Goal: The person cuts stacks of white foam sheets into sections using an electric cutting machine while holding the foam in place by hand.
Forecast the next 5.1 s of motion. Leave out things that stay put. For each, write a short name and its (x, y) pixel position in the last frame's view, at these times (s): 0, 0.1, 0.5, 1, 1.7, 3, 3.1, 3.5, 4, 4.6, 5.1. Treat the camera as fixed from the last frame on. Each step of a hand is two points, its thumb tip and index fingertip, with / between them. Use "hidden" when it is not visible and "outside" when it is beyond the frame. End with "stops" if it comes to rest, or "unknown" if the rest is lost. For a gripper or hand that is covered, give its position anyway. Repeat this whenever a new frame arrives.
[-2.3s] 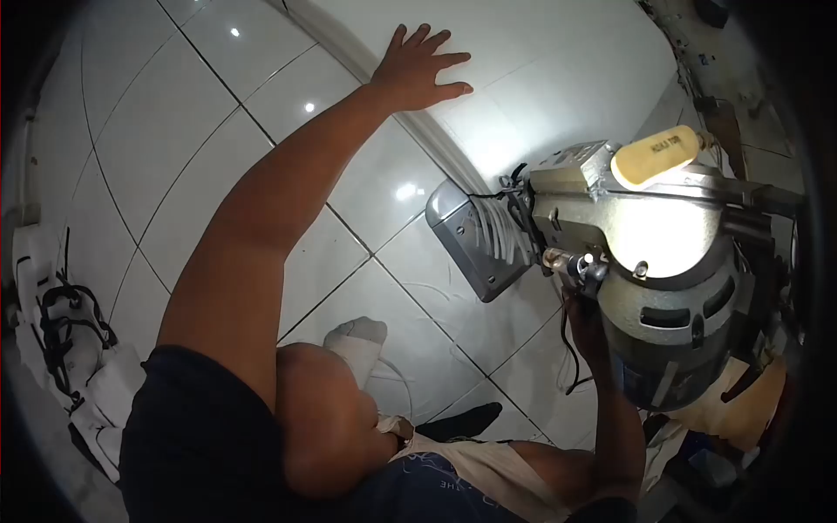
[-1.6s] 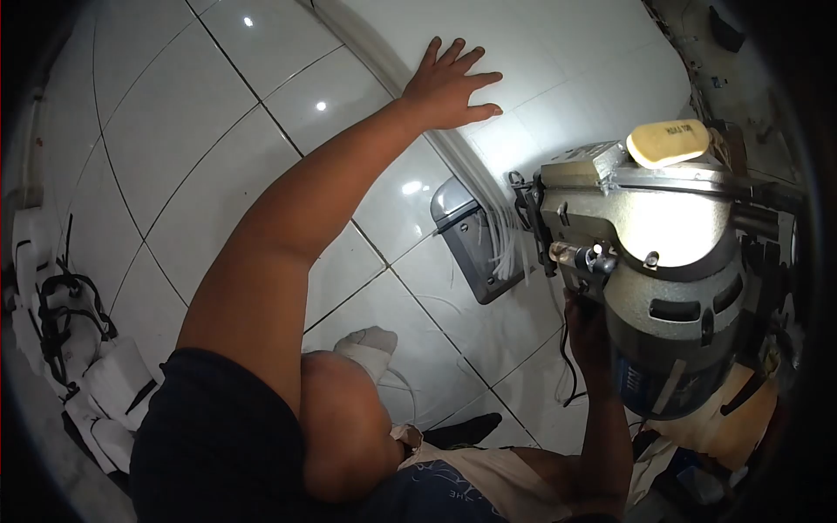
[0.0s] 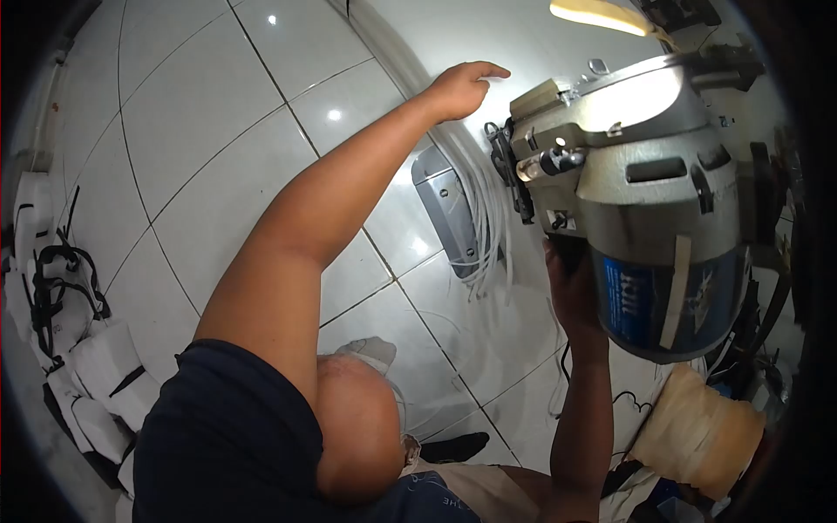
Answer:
electric cutting machine: (625, 183) (619, 170) (617, 204) (609, 326) (618, 378) (630, 354) (633, 350) (633, 350) (631, 344) (635, 323) (639, 322)
left hand: (485, 85)/(504, 77) (480, 81)/(500, 71) (505, 92)/(513, 88) (492, 112)/(500, 105) (535, 137)/(535, 128) (536, 272)/(573, 237) (537, 274)/(575, 237) unknown
right hand: (548, 248)/(578, 223) (545, 246)/(570, 218) (552, 275)/(571, 246) (577, 365)/(586, 351) (587, 400)/(602, 389) (596, 372)/(613, 357) (591, 370)/(608, 353) (590, 364)/(607, 347) (586, 357)/(593, 344) (589, 345)/(599, 327) (590, 343)/(604, 323)

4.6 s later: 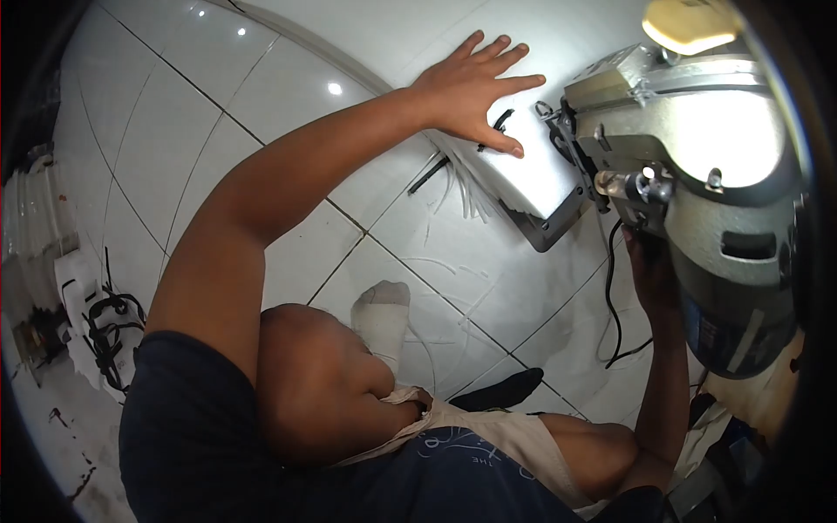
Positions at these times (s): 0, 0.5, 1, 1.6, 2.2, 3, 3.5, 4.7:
electric cutting machine: (687, 196) (690, 194) (685, 179) (660, 119) (615, 68) (570, 13) outside (692, 248)
left hand: (511, 150)/(541, 78) (421, 72)/(424, 11) unknown
right hand: (625, 237)/(637, 209) (625, 234)/(640, 200) (613, 221)/(630, 190) (588, 175)/(597, 163) (553, 139)/(570, 125) (522, 97)/(540, 77) (520, 93)/(541, 70) (652, 286)/(665, 271)

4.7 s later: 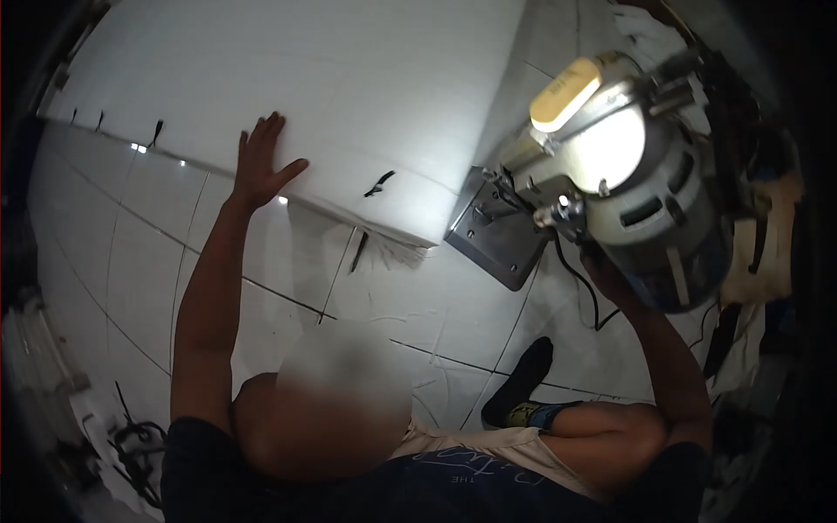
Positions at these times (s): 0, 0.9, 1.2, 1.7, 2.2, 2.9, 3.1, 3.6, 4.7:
electric cutting machine: (615, 190) (564, 108) (553, 124) (585, 136) (606, 143) (607, 138) (591, 124) (570, 101) (582, 114)
left hand: (305, 165)/(280, 117) (311, 101)/(296, 78) (327, 119)/(320, 95) (415, 149)/(405, 97) (413, 160)/(407, 105) unknown
right hand: (596, 246)/(597, 226) (593, 189)/(595, 164) (584, 188)/(586, 160) (584, 195)/(586, 174) (570, 192)/(577, 152) (578, 187)/(573, 159) (567, 176)/(557, 148) (550, 166)/(549, 128) (553, 183)/(546, 153)

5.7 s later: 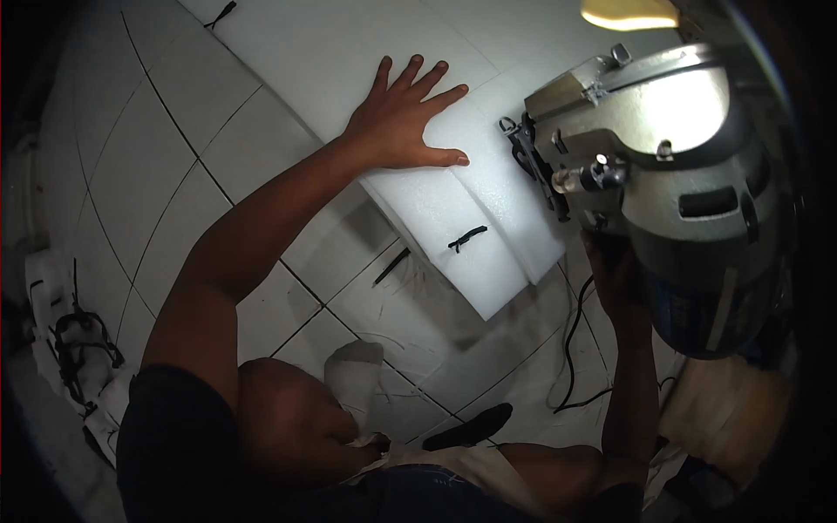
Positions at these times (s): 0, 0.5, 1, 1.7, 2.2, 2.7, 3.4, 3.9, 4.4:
electric cutting machine: (654, 190) (639, 143) (628, 121) (605, 91) (595, 69) (579, 52) (595, 76) (657, 234) (671, 246)
right hand: (581, 248)/(600, 220) (578, 224)/(601, 194) (567, 213)/(586, 181) (548, 181)/(565, 151) (528, 161)/(544, 126) (528, 138)/(550, 111) (564, 170)/(569, 164) (621, 284)/(634, 258) (648, 284)/(659, 275)

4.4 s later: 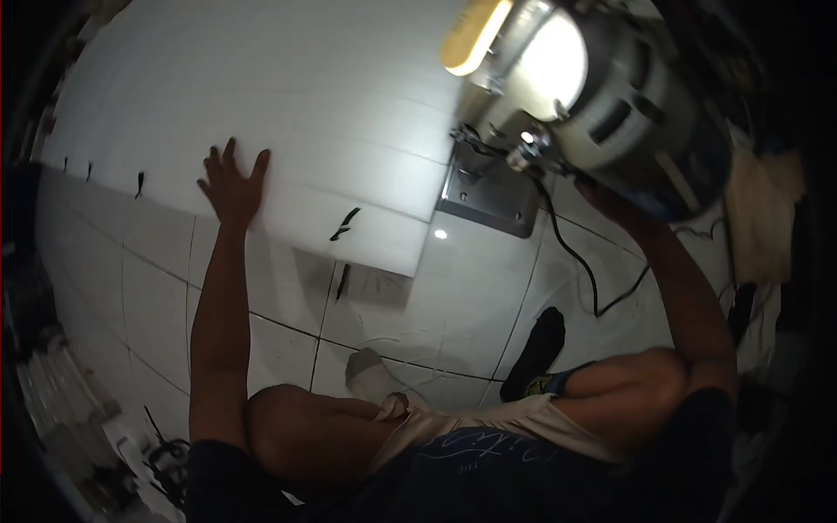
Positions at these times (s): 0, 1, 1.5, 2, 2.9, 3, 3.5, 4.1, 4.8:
electric cutting machine: (588, 118) (559, 96) (596, 108) (581, 105) (554, 86) (557, 85) (558, 83) (527, 59) (516, 53)
left hand: (269, 155)/(228, 139) (338, 140)/(321, 114) (383, 156)/(380, 147) (354, 130)/(327, 97) (385, 140)/(359, 97) unknown
right hand: (589, 171)/(593, 156) (570, 164)/(571, 129) (599, 160)/(605, 138) (583, 164)/(586, 136) (558, 155)/(552, 128) (553, 155)/(548, 130) (545, 162)/(536, 124) (521, 136)/(518, 100) (516, 136)/(505, 103)

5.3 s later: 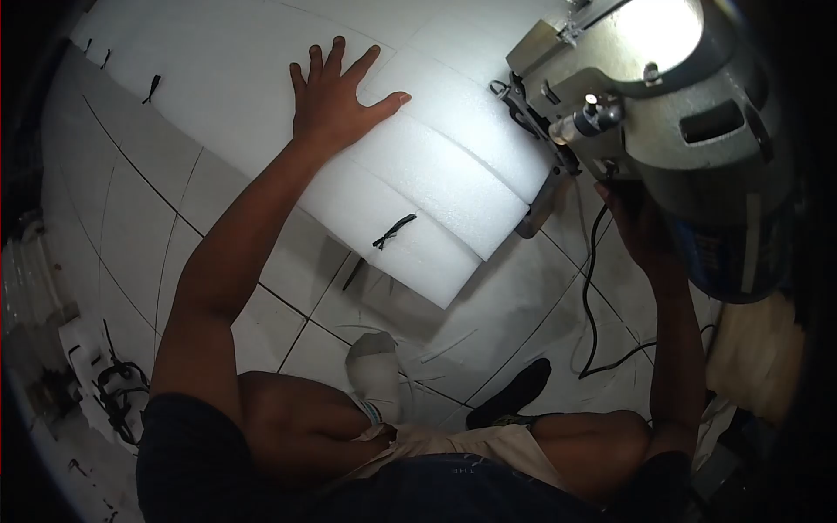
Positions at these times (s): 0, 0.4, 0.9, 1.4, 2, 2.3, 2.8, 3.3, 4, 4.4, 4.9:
electric cutting machine: (667, 124) (650, 93) (629, 57) (603, 33) (604, 21) (590, 19) outside outside outside outside outside
left hand: (401, 103)/(371, 50) (400, 102)/(369, 51) (399, 102)/(371, 52) (403, 102)/(372, 53) (347, 93)/(315, 49) (351, 96)/(320, 52) (352, 96)/(322, 52) unknown
right hand: (608, 194)/(621, 158) (590, 174)/(610, 151) (574, 151)/(593, 123) (550, 125)/(570, 83) (550, 127)/(558, 89) (551, 119)/(559, 88) (520, 103)/(539, 57) (507, 86)/(539, 40) (516, 92)/(516, 76) (503, 79)/(507, 65) (488, 64)/(481, 44)

